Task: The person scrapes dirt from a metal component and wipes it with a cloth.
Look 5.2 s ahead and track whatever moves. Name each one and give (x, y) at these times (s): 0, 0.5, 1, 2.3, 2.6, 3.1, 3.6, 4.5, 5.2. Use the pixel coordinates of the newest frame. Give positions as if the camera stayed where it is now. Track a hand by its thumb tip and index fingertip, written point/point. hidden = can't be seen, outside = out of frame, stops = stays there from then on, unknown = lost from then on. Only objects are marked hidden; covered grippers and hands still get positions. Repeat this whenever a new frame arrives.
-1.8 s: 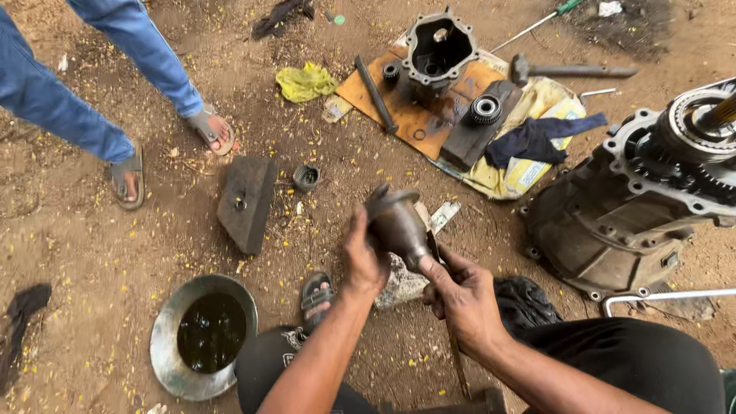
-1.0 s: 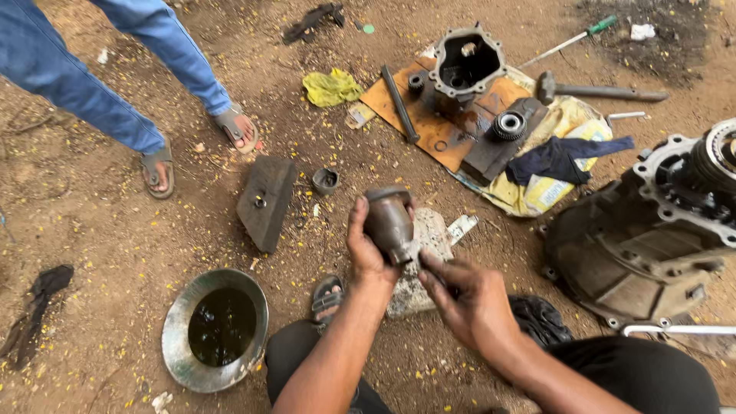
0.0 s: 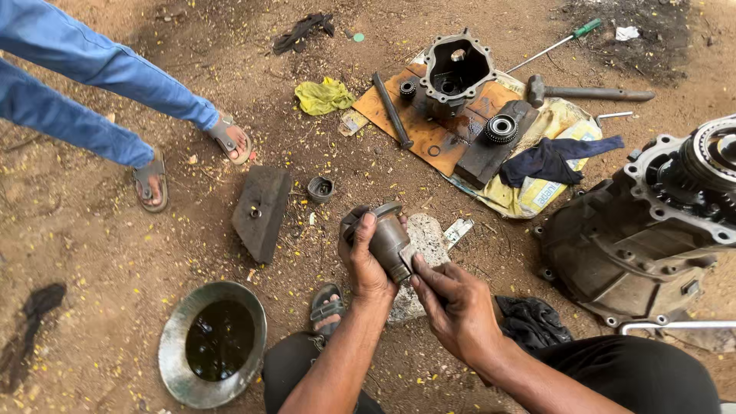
bell-shaped metal differential housing: (385, 240) (385, 243) (383, 236) (390, 241) (392, 245) (388, 237) (382, 246) (392, 243) (402, 232)
long flat metal scraper: (408, 259) (410, 263) (408, 264) (412, 264) (415, 266) (413, 268) (412, 277) (423, 258) (433, 242)
left hand: (366, 221)/(365, 211) (368, 223)/(361, 212) (358, 225)/(367, 211) (362, 219)/(372, 203) (366, 228)/(377, 205) (357, 217)/(376, 195) (346, 219)/(374, 199) (363, 226)/(378, 196) (366, 212)/(388, 194)
right hand: (417, 284)/(415, 261) (419, 288)/(417, 266) (419, 295)/(418, 274) (422, 289)/(421, 272) (425, 286)/(425, 264) (422, 287)/(420, 275) (419, 294)/(419, 284) (428, 277)/(425, 267) (413, 277)/(436, 264)

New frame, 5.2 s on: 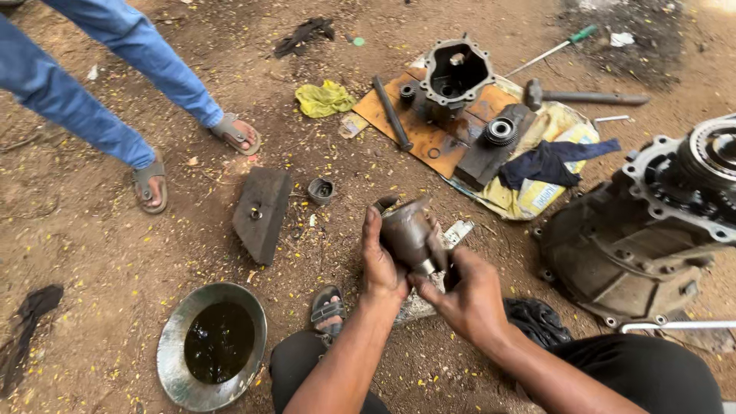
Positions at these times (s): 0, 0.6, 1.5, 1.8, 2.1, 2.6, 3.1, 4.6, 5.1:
bell-shaped metal differential housing: (408, 235) (395, 234) (388, 235) (395, 240) (397, 237) (390, 243) (389, 249) (396, 251) (401, 240)
long flat metal scraper: (438, 245) (420, 249) (410, 263) (414, 255) (418, 252) (414, 268) (413, 275) (424, 263) (416, 263)
left hand: (374, 215)/(394, 197) (350, 210)/(400, 207) (349, 213)/(384, 214) (356, 219)/(387, 220) (357, 221)/(386, 220) (353, 222)/(385, 219) (349, 217)/(402, 210) (350, 218)/(399, 206) (371, 209)/(383, 208)
right hand: (419, 280)/(440, 267) (427, 279)/(424, 252) (420, 293)/(417, 264) (422, 294)/(418, 264) (428, 297)/(421, 266) (425, 290)/(420, 264) (435, 295)/(427, 281) (434, 290)/(430, 262) (435, 291)/(424, 257)

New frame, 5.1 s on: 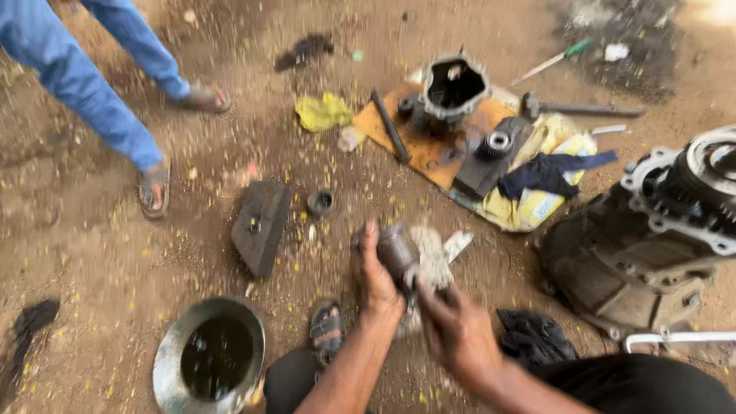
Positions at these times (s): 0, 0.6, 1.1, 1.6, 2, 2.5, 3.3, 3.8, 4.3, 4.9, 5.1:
long flat metal scraper: (412, 276) (416, 257) (415, 274) (412, 277) (415, 270) (418, 266) (420, 266) (416, 277) (415, 282) (418, 280) (418, 273)
left hand: (366, 222)/(379, 221) (372, 229)/(384, 234) (370, 229)/(374, 235) (365, 231)/(367, 235) (372, 235)/(371, 242) (372, 232)/(376, 238) (349, 237)/(391, 226) (351, 236)/(389, 227) (362, 233)/(384, 230) (359, 233)/(390, 231) (366, 234)/(396, 233)

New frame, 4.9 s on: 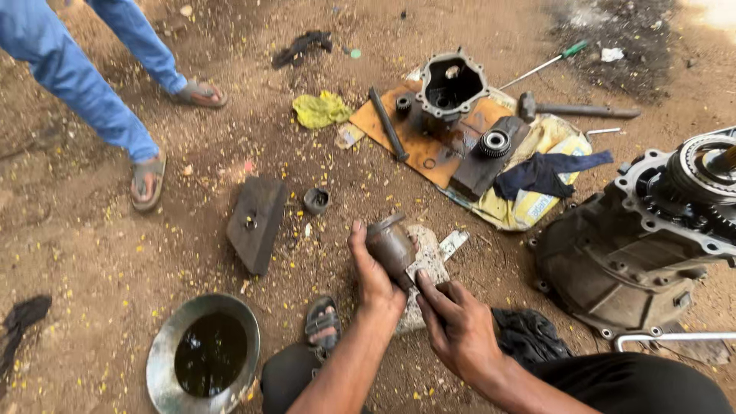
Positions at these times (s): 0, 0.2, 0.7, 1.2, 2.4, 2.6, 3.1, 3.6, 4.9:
long flat metal scraper: (414, 271) (414, 265) (417, 256) (418, 260) (420, 261) (415, 271) (411, 281) (414, 278) (413, 268)
left hand: (354, 224)/(386, 222) (361, 225)/(391, 225) (360, 226)/(388, 227) (348, 221)/(397, 213) (343, 226)/(401, 214) (344, 220)/(394, 207) (348, 225)/(395, 214) (344, 233)/(391, 214) (341, 236)/(406, 218)
right hand: (422, 302)/(418, 273) (422, 303)/(418, 271) (430, 300)/(423, 272) (427, 290)/(425, 262) (427, 290)/(426, 260) (424, 296)/(422, 266) (424, 303)/(418, 273) stops

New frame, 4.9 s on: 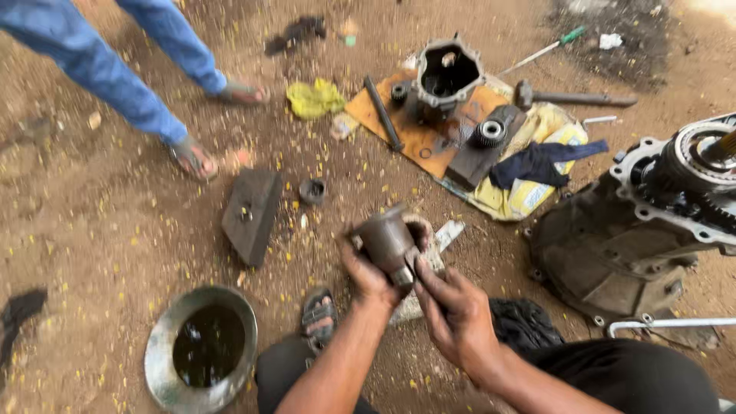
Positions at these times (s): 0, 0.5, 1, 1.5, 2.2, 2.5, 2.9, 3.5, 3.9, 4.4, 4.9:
long flat metal scraper: (412, 258) (409, 263) (414, 267) (408, 263) (416, 257) (417, 259) (416, 277) (419, 262) stops
left hand: (340, 227)/(404, 209) (333, 224)/(398, 201) (341, 223)/(404, 203) (335, 222)/(396, 201) (342, 219)/(403, 201) (343, 227)/(393, 215) (342, 225)/(389, 211) (350, 224)/(401, 209) (345, 222)/(401, 203) (351, 224)/(402, 209) (360, 226)/(396, 217)

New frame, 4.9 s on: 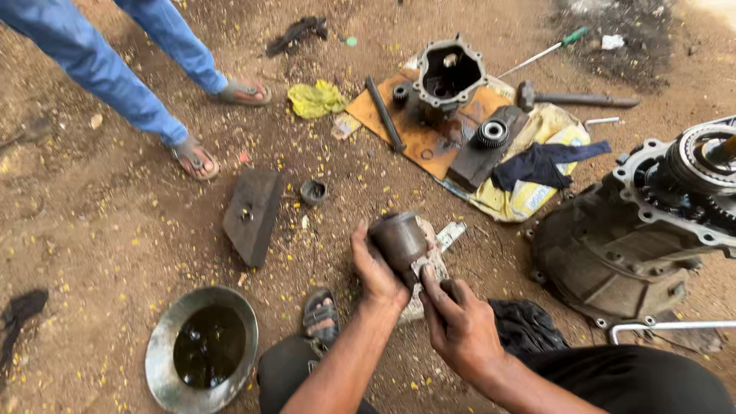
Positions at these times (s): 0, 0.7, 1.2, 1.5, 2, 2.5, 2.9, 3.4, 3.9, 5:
bell-shaped metal differential housing: (399, 243) (401, 231) (409, 246) (412, 239) (416, 245) (414, 239) (400, 237) (399, 241) (408, 250) (396, 254)
long flat metal scraper: (420, 267) (418, 260) (417, 272) (422, 266) (433, 266) (431, 255) (428, 258) (422, 255) (439, 247) (419, 279)
left hand: (359, 226)/(396, 218) (364, 218)/(388, 217) (387, 216)/(384, 217) (392, 212)/(387, 219) (401, 222)/(399, 228) (394, 230)/(378, 213) (369, 214)/(388, 211) (364, 225)/(401, 218) (355, 219)/(411, 216) (356, 227)/(406, 217)
right hand: (426, 303)/(423, 271) (427, 299)/(421, 267) (427, 298)/(419, 261) (430, 293)/(426, 256) (439, 293)/(434, 258) (438, 288)/(436, 259) (438, 284)/(436, 257) (432, 289)/(429, 259) (443, 274)/(443, 245) (430, 302)/(427, 278)

